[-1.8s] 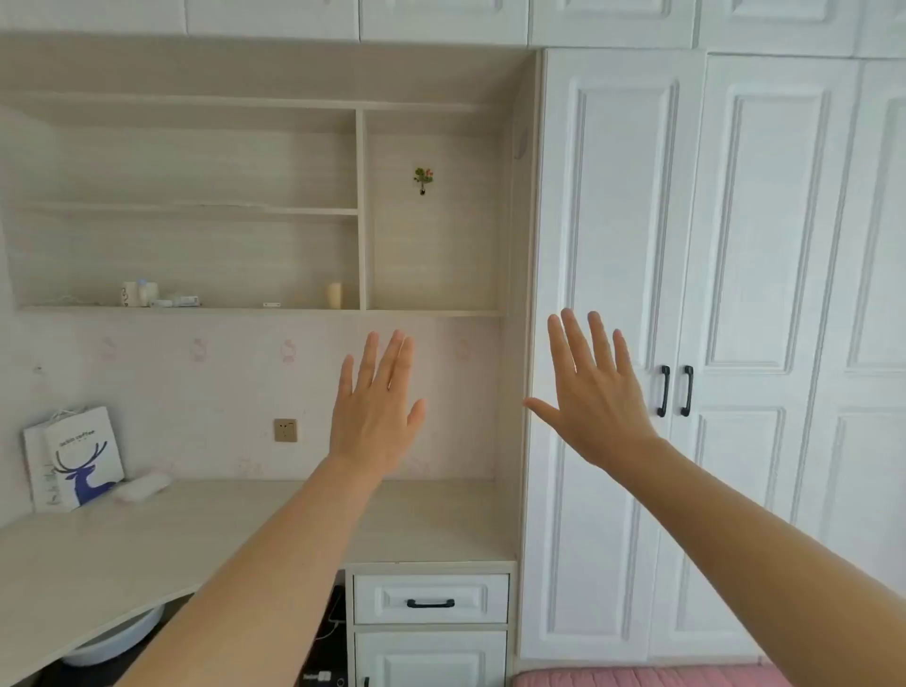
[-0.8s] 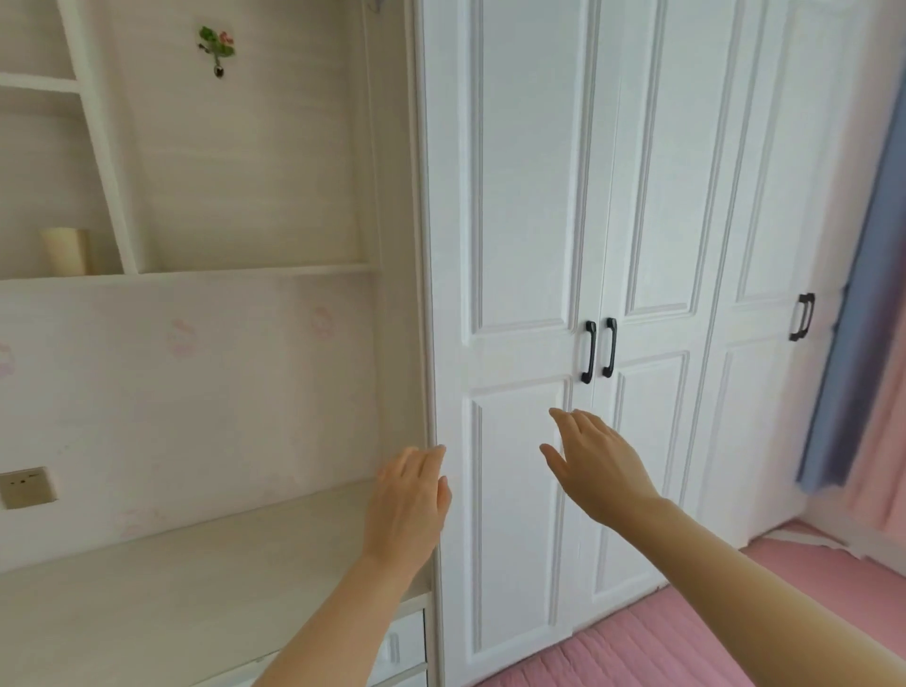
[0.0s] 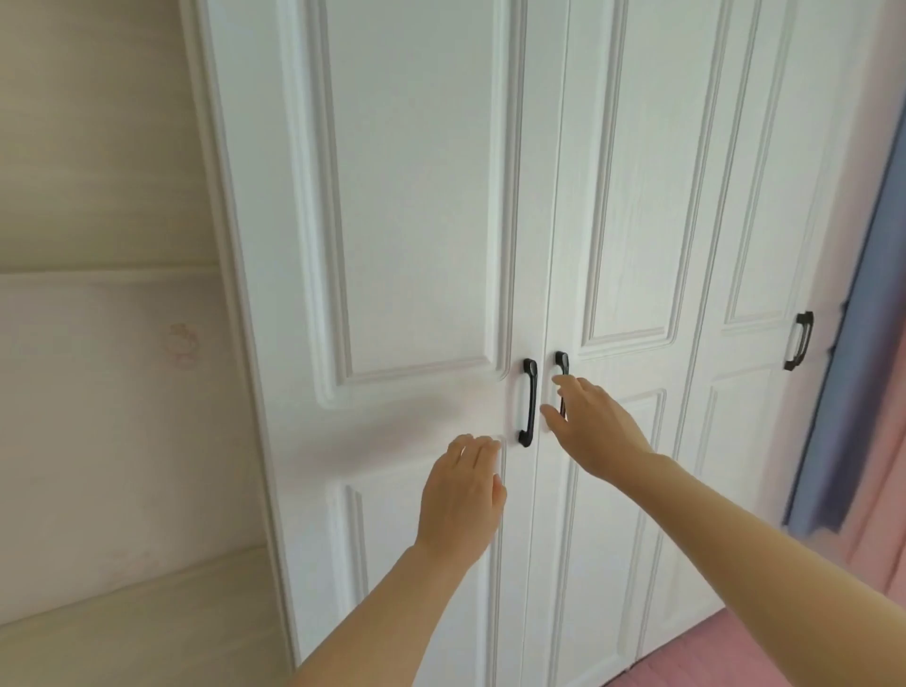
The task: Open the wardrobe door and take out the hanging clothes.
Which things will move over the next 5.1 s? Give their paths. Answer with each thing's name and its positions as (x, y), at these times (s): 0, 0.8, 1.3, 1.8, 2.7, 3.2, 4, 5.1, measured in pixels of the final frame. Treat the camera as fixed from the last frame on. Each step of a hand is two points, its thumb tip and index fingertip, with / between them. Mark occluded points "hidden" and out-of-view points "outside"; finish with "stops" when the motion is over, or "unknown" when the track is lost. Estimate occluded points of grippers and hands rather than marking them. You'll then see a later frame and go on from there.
white wardrobe door with black handle: (411, 333) (399, 343) (409, 354) (427, 386) (281, 438) (295, 440) (97, 342) (97, 342)
left hand: (491, 488)/(499, 456) (533, 411)/(529, 394) (563, 444)/(565, 427) (578, 583)/(597, 553) outside outside outside (354, 427)/(340, 409)
right hand: (547, 401)/(556, 383) (547, 320)/(553, 308) (588, 326)/(579, 325) (642, 401)/(641, 396) outside outside outside/(498, 649) (372, 411)/(388, 386)

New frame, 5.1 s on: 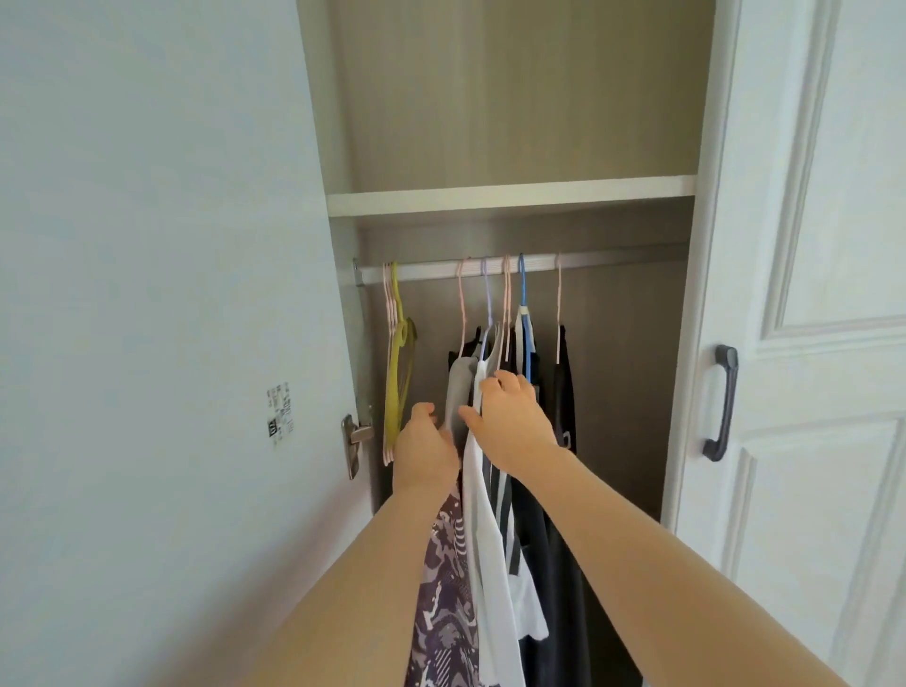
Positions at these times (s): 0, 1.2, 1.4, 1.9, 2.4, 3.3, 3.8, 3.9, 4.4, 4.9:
camouflage jacket and white shirt on hangers: (460, 559) (520, 488) (516, 483) (527, 524) outside hidden hidden hidden hidden hidden
left hand: (441, 423)/(430, 400) (501, 353)/(496, 339) (496, 338)/(491, 324) (504, 348)/(498, 338) (534, 459)/(535, 449) unknown
right hand: (462, 406)/(484, 378) (535, 375)/(531, 362) (534, 354)/(529, 339) (553, 362)/(545, 365) (628, 512)/(612, 521) unknown

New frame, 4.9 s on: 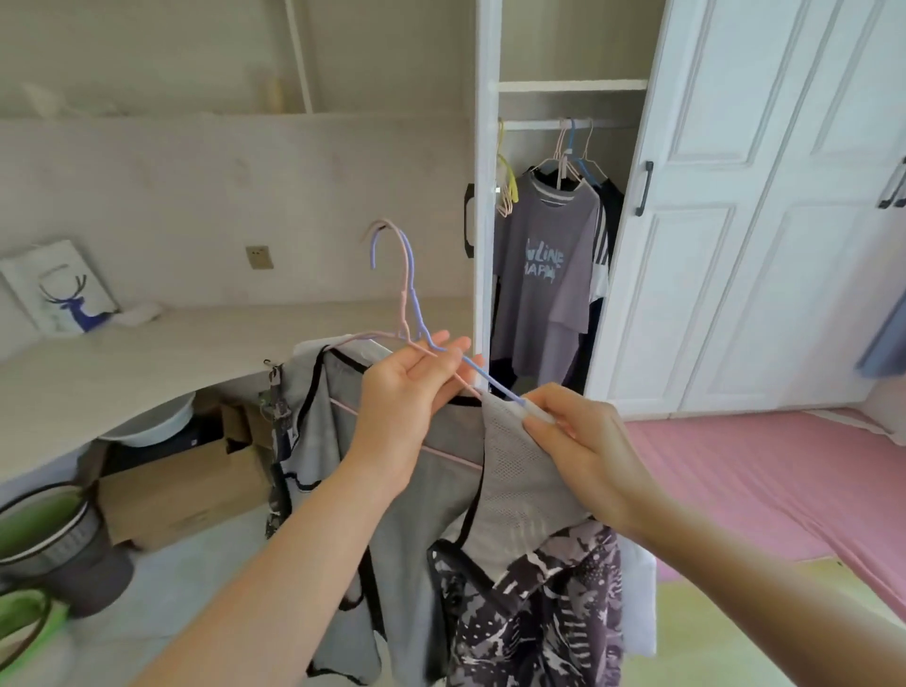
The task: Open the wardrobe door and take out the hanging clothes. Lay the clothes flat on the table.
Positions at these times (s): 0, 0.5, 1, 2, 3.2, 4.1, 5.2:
camouflage jacket and white shirt on hangers: (453, 531) (375, 567) (230, 560) (153, 501) (31, 411) (38, 383) (99, 427)
left hand: (458, 351)/(462, 342) (348, 394)/(347, 390) (183, 384)/(185, 380) outside outside outside outside
right hand: (523, 410)/(517, 427) (378, 440)/(390, 431) (211, 409)/(240, 425) (135, 343)/(140, 352) (56, 285)/(65, 285) (45, 272)/(50, 275) (90, 329)/(96, 332)

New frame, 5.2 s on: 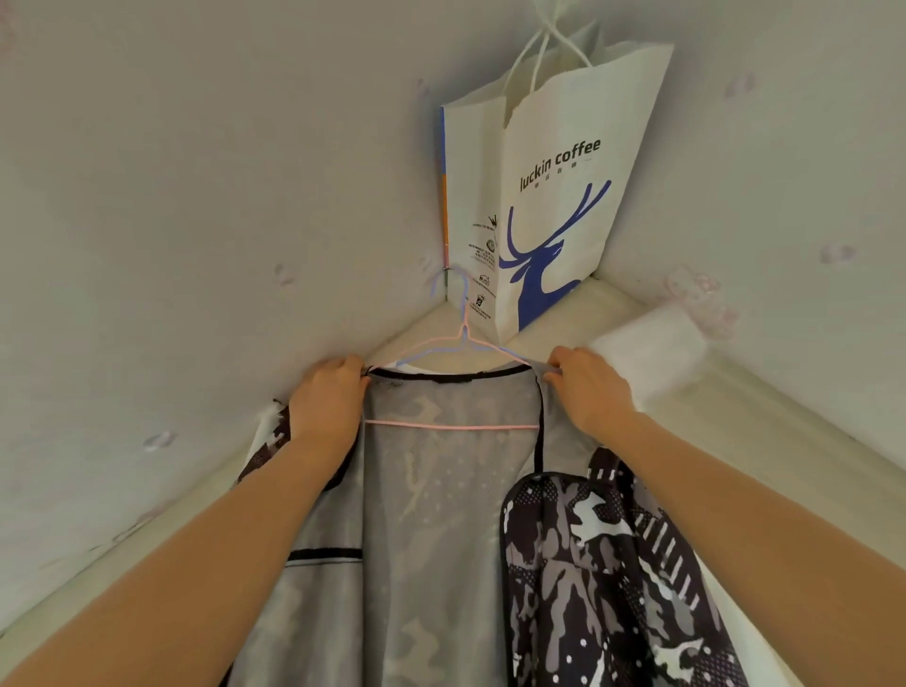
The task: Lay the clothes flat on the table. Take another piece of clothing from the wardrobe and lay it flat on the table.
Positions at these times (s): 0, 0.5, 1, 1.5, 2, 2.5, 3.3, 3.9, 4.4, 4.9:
camouflage jacket and white shirt on hangers: (453, 545) (451, 563) (426, 629) (426, 629) (426, 629) (426, 629) (426, 629) hidden hidden hidden
left hand: (363, 376)/(352, 381) (366, 390)/(355, 384) (370, 533)/(367, 485) outside outside unknown
right hand: (550, 366)/(557, 374) (556, 393)/(551, 380) (562, 540)/(566, 479) outside unknown

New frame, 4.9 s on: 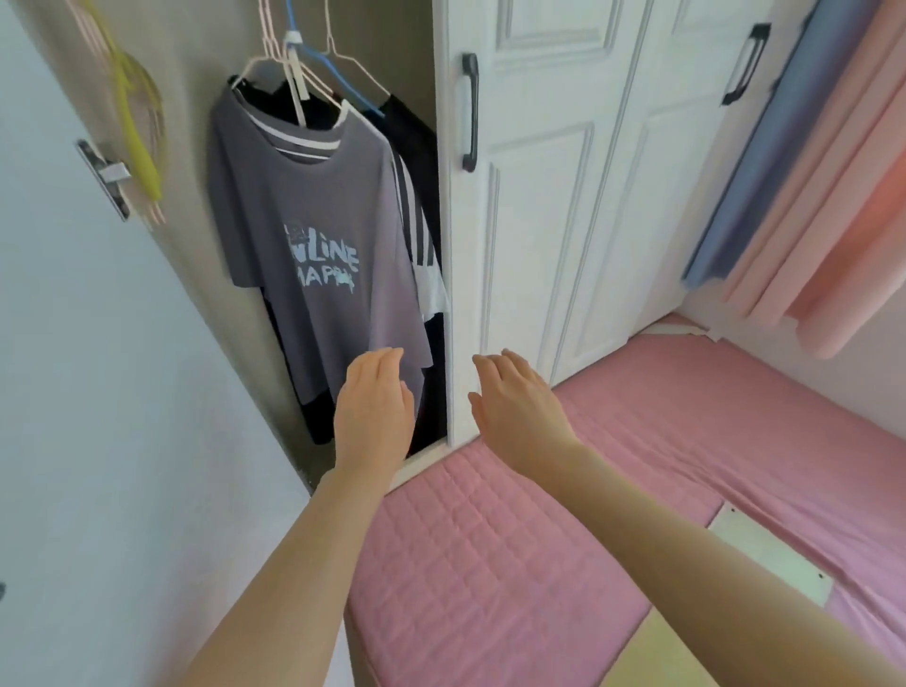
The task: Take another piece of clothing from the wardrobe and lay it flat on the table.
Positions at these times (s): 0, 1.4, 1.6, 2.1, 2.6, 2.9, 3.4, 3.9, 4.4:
purple printed sweatshirt and striped-sleeve shirt on hangers: (328, 262) (349, 280) (342, 279) (334, 277) (333, 274) (357, 324) (386, 393) (420, 469) outside
left hand: (400, 381)/(398, 351) (319, 129)/(311, 108) (295, 120)/(266, 97) (278, 88)/(276, 81) (260, 81)/(256, 66) (300, 142)/(296, 129) (333, 219)/(332, 212) (340, 241)/(357, 215) (422, 658)/(458, 575)
right hand: (477, 393)/(483, 361) (371, 142)/(373, 122) (352, 135)/(353, 115) (327, 119)/(314, 120) (311, 89)/(296, 96) (334, 143)/(329, 129) (394, 220)/(386, 214) (458, 257)/(434, 246) outside

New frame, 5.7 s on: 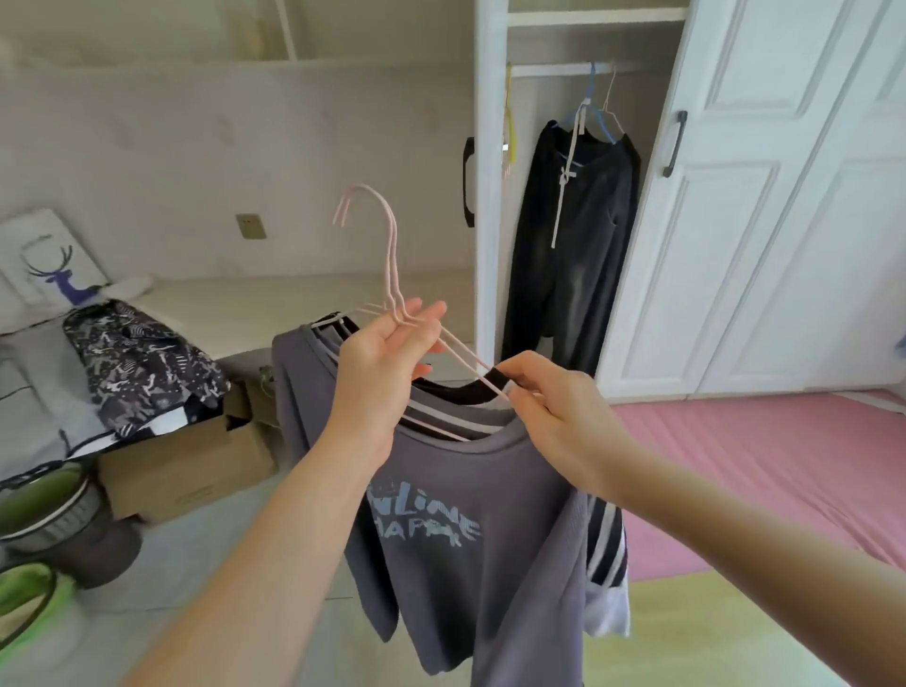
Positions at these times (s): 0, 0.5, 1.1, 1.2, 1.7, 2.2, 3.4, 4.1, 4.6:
purple printed sweatshirt and striped-sleeve shirt on hangers: (446, 510) (223, 542) (65, 544) (61, 532) (95, 443) (82, 379) outside (25, 315) (42, 340)
left hand: (433, 320)/(445, 300) (225, 378)/(227, 358) (74, 426)/(84, 398) (58, 430)/(70, 401) (10, 395)/(6, 376) outside outside outside outside
right hand: (513, 382)/(489, 382) (255, 404)/(267, 412) (125, 418)/(129, 430) (116, 413)/(116, 423) (129, 356)/(135, 363) (101, 301)/(111, 308) (5, 201)/(16, 214) (60, 245)/(65, 252) (75, 275)/(79, 279)

